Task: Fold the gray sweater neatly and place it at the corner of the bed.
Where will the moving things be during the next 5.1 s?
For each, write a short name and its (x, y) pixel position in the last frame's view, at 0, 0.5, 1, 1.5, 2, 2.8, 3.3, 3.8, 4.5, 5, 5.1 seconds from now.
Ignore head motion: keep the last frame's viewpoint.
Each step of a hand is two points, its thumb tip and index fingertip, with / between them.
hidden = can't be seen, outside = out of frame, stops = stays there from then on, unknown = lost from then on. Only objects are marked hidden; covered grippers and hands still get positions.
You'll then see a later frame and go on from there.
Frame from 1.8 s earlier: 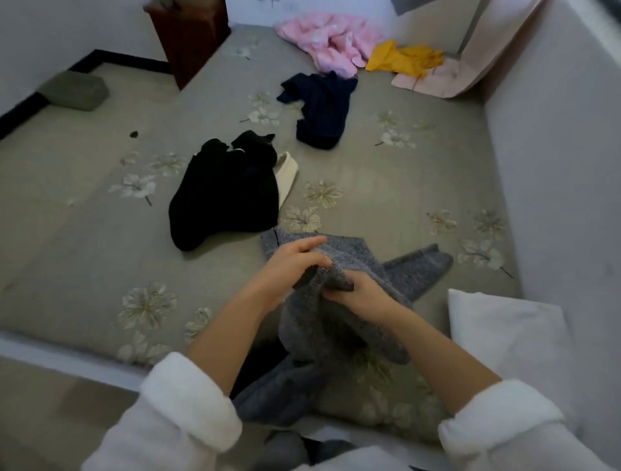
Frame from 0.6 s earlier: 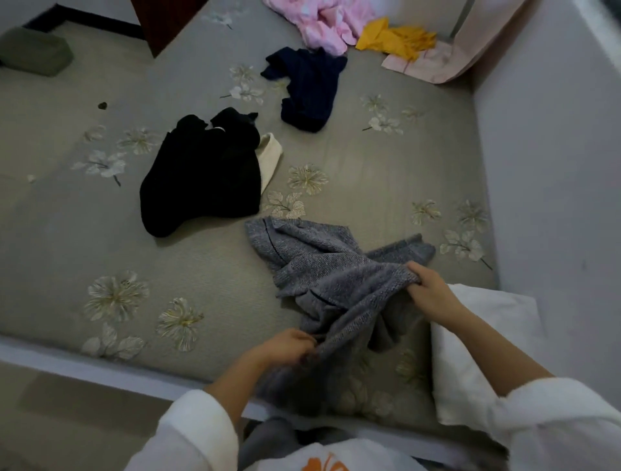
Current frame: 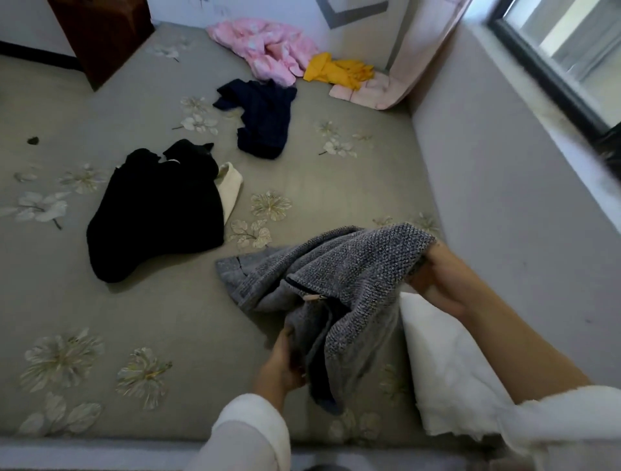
gray knit zip-up hooded sweater: (335, 286) (361, 263) (330, 206) (346, 102) (294, 257) (289, 283) (288, 297) (288, 294) (288, 284) stops
left hand: (297, 324)/(319, 342) (238, 230)/(261, 234) (206, 48)/(205, 68) outside (215, 263)/(210, 271) (260, 366)/(251, 351) (248, 451)/(235, 465) (254, 353)/(263, 362) (270, 366)/(265, 362) (198, 319)/(186, 334) (185, 307)/(179, 319)
right hand: (402, 239)/(379, 237) (479, 213)/(469, 211) (473, 140)/(482, 153) (509, 59)/(512, 85) (386, 291)/(395, 298) (333, 368)/(330, 363) (329, 413)/(330, 426) (333, 368)/(327, 372) (308, 355)/(310, 339) (260, 390)/(256, 343) (263, 391)/(259, 342)

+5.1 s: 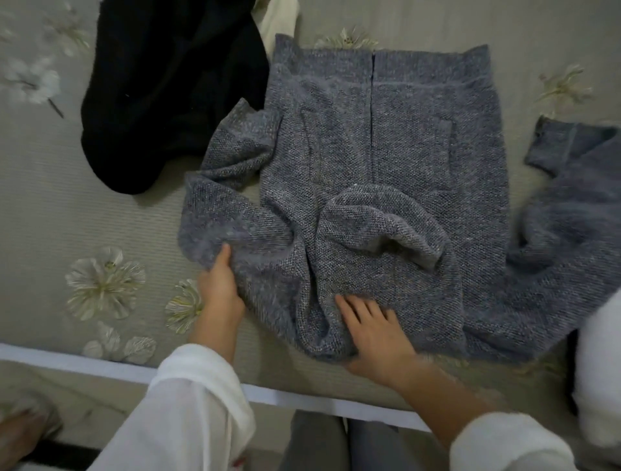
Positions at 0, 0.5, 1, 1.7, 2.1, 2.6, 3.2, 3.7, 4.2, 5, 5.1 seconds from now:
gray knit zip-up hooded sweater: (380, 206) (352, 222) (357, 230) (366, 230) (376, 230) (364, 226) (358, 226) (367, 233) (360, 235) (332, 229) (325, 228)
left hand: (229, 237)/(226, 247) (111, 310)/(110, 314) (350, 312)/(345, 271) (506, 343)/(495, 280) (480, 351)/(484, 314) (462, 379)/(454, 364) (460, 333)/(449, 347) (496, 370)/(477, 386) (450, 406)/(458, 404) (103, 272)/(111, 277) (134, 269)/(138, 287)
right hand: (343, 357)/(336, 290) (309, 379)/(298, 338) (449, 329)/(448, 320) (584, 213)/(566, 212) outside (383, 220)/(377, 202) (450, 250)/(476, 258) (490, 266)/(485, 265) (422, 315)/(420, 269) (247, 287)/(262, 243) (246, 291)/(262, 243)

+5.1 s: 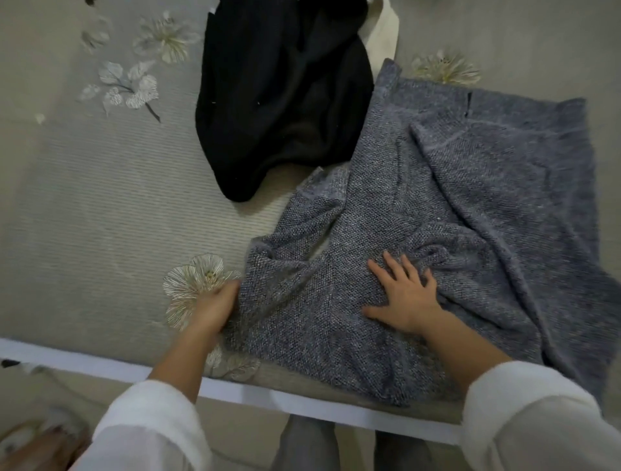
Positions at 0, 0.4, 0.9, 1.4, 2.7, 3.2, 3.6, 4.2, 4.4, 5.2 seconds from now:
gray knit zip-up hooded sweater: (456, 243) (452, 235) (466, 240) (462, 240) (462, 242) (460, 250) (475, 264) (478, 263) (489, 289) (506, 335)
left hand: (245, 279)/(244, 298) (258, 230)/(251, 226) (417, 318)/(422, 262) (378, 295)/(372, 253) (403, 287)/(379, 248) (424, 299)/(406, 260) (426, 413)/(433, 358) (393, 360)/(418, 336) (398, 391)/(424, 363) (441, 279)/(440, 241)
right hand: (359, 305)/(370, 256) (361, 293)/(367, 257) (469, 240)/(471, 235) (424, 160)/(426, 166) (482, 195)/(519, 163) (444, 246)/(446, 216) (525, 427)/(526, 369) (561, 395)/(512, 347) (577, 434)/(519, 384) outside/(594, 283)

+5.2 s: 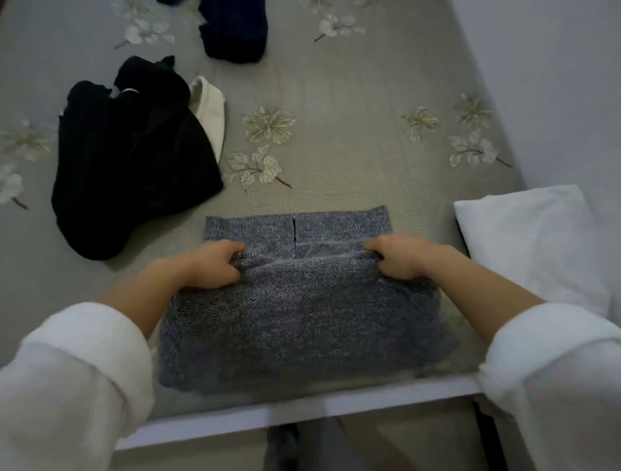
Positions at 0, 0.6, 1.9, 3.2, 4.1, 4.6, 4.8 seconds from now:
gray knit zip-up hooded sweater: (303, 301) (327, 121) (269, 202) hidden outside outside outside
left hand: (238, 274)/(246, 247) (256, 214)/(249, 195) (215, 282)/(210, 286) (357, 253)/(354, 237) (591, 146)/(584, 124) (553, 244)/(544, 208) (542, 246)/(534, 212)
right hand: (379, 259)/(359, 247) (352, 216)/(348, 198) (384, 271)/(386, 269) (527, 348)/(545, 336) outside (558, 291)/(586, 277) (541, 294)/(570, 277)

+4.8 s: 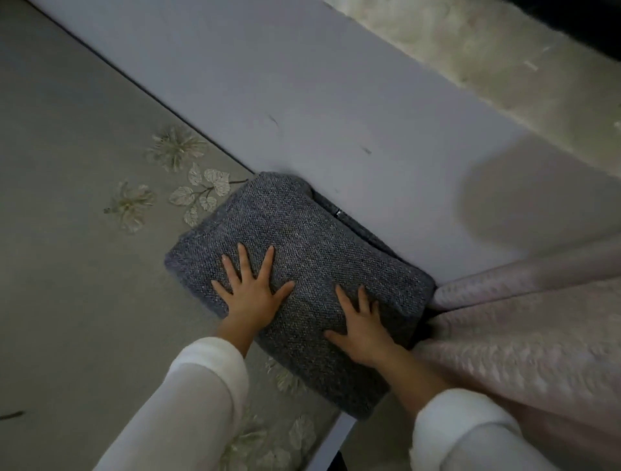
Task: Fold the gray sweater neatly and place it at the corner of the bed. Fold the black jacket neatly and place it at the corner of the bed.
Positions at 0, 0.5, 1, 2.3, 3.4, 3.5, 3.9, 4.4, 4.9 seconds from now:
gray knit zip-up hooded sweater: (306, 286) outside hidden hidden hidden hidden hidden hidden hidden
left hand: (295, 280)/(271, 245) (261, 334)/(241, 297) outside outside unknown
right hand: (323, 328)/(338, 281) (305, 342)/(313, 305) outside outside unknown

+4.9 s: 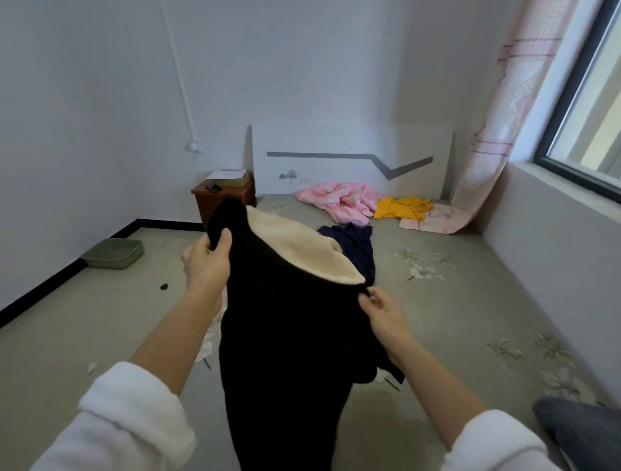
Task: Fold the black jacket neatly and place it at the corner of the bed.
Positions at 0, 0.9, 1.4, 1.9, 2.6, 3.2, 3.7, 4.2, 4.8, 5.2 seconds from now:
black jacket with cream hood: (291, 335) (358, 359) (343, 339) (336, 310) (334, 327) (326, 406) (327, 407) (326, 396) (328, 395) (329, 400)
left hand: (227, 219)/(231, 226) (273, 377)/(273, 370) (245, 283)/(276, 259) (250, 227)/(252, 229) (245, 367)/(260, 355) outside (311, 437)/(298, 419) (295, 396)/(294, 409) (345, 424)/(340, 399) (364, 438)/(353, 414)
right hand: (359, 294)/(351, 295) (422, 232)/(414, 227) (469, 227)/(462, 227) (440, 228)/(430, 224) (442, 360)/(426, 355) outside (353, 440)/(371, 417) (360, 393)/(364, 401) (384, 401)/(385, 387) (427, 418)/(436, 429)

